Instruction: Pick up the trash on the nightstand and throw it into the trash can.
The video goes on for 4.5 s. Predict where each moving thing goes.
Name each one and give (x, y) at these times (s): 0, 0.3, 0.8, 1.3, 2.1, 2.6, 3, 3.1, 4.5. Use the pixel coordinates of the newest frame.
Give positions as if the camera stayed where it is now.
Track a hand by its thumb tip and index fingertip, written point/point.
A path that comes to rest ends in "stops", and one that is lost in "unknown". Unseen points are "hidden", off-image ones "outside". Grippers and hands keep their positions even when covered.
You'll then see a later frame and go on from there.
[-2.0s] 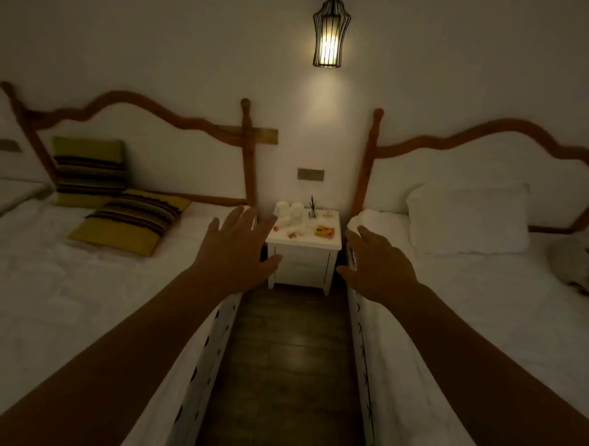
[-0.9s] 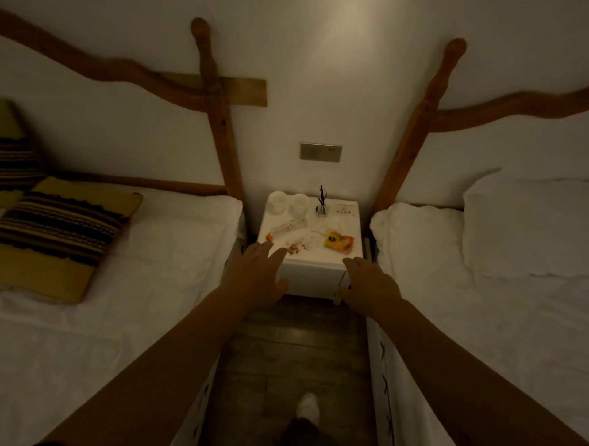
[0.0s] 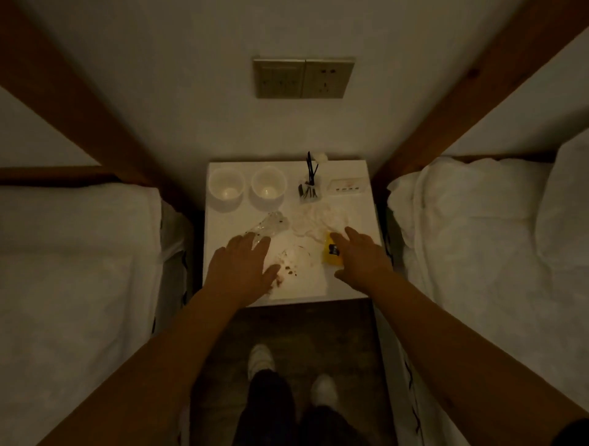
clear plastic wrapper: (268, 225) (268, 225) (282, 223) (263, 223) outside outside outside outside outside
orange snack packet with white tissue: (329, 242) (329, 242) (333, 250) (314, 248) outside outside outside outside outside
left hand: (278, 265)/(266, 235) (273, 250)/(270, 221) (269, 244)/(281, 219) (257, 249)/(256, 218) outside unknown
right hand: (335, 276)/(333, 232) (330, 263)/(310, 222) (329, 241)/(324, 233) (315, 228)/(298, 211) outside unknown

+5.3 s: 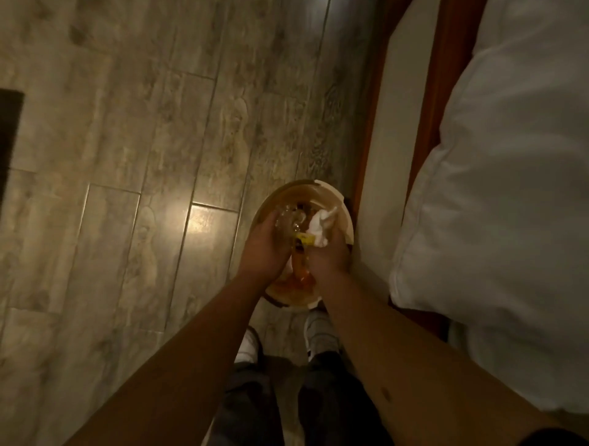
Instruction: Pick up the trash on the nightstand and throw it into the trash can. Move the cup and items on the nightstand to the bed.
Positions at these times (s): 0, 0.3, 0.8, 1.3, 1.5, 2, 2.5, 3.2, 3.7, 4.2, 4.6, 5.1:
clear plastic wrapper: (289, 222) (283, 244) (283, 244) hidden hidden hidden hidden hidden hidden hidden hidden hidden
left hand: (293, 235)/(284, 207) (288, 240)/(279, 210) (390, 261)/(362, 134) unknown
right hand: (309, 238)/(330, 223) (313, 232)/(326, 220) (398, 258)/(422, 218) unknown

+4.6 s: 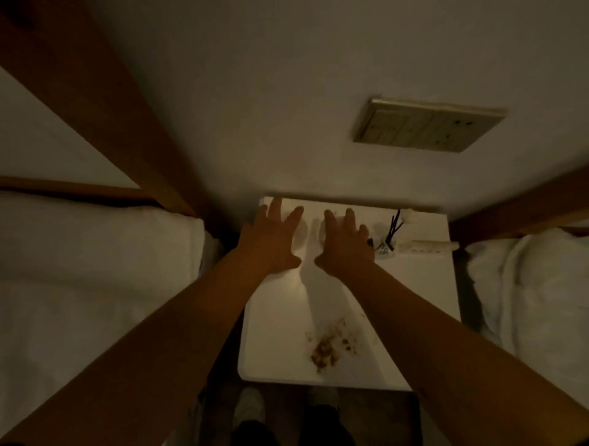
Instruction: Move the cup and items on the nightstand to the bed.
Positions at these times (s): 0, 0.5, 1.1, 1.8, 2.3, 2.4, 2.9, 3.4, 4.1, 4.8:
white cup: (287, 232) (268, 239) (17, 434) outside outside outside outside stops
white cup: (329, 235) (318, 235) (72, 373) outside outside outside outside stops
left hand: (301, 258)/(297, 203) (281, 256)/(271, 213) (67, 434)/outside outside outside outside outside outside (274, 358)/(247, 314) (387, 265)/(372, 236)
right hand: (318, 260)/(328, 212) (306, 260)/(308, 216) (86, 407)/(34, 361) outside outside outside outside outside (282, 342)/(287, 298) (423, 269)/(425, 245)

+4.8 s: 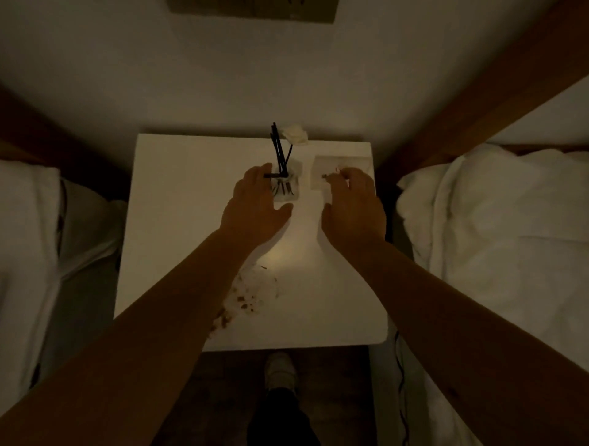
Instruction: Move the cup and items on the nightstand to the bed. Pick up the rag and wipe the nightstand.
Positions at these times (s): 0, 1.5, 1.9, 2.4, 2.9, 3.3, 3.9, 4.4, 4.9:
glass reed diffuser: (284, 182) outside outside outside outside outside outside outside hidden
small white sign: (339, 173) (43, 248) outside outside outside outside outside hidden hidden
left hand: (289, 205)/(272, 172) outside outside outside outside outside unknown
right hand: (331, 206)/(333, 177) (73, 268)/(35, 229) outside outside outside outside unknown

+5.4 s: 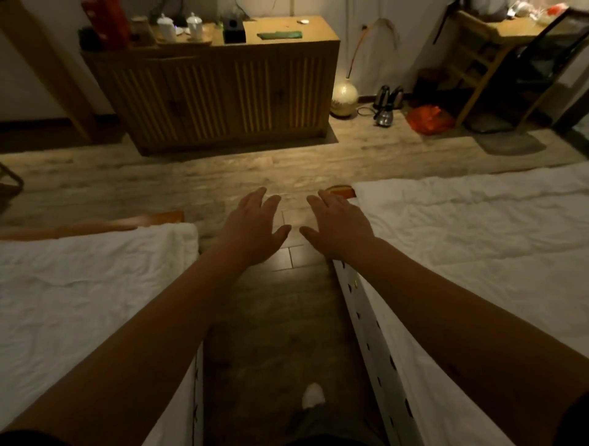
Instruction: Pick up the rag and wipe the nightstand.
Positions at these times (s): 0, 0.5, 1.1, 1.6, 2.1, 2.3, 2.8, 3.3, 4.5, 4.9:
left hand: (288, 225)/(276, 192) (284, 126)/(272, 103) (267, 56)/(259, 40) (274, 29)/(266, 17) (261, 11)/(258, 2) (261, 9)/(258, 2) (268, 26)/(265, 24) (267, 34)/(264, 35) (271, 33)/(264, 37) (266, 31)/(267, 29)
right hand: (300, 228)/(310, 195) (297, 133)/(304, 110) (279, 63)/(285, 49) (283, 32)/(286, 24) (272, 16)/(276, 8) (272, 16)/(277, 9) (283, 27)/(286, 27) (293, 32)/(294, 34) (277, 31)/(281, 33) (276, 30)/(276, 31)

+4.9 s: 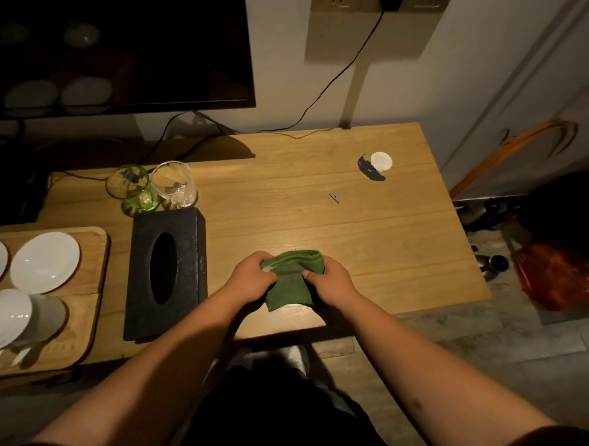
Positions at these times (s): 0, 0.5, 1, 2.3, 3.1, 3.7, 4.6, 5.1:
green rag: (292, 278) (307, 286) outside hidden hidden hidden hidden hidden
left hand: (273, 275)/(276, 264) (296, 275)/(295, 245) (401, 413)/(428, 399) unknown
right hand: (303, 271)/(305, 262) (329, 282)/(331, 273) outside unknown

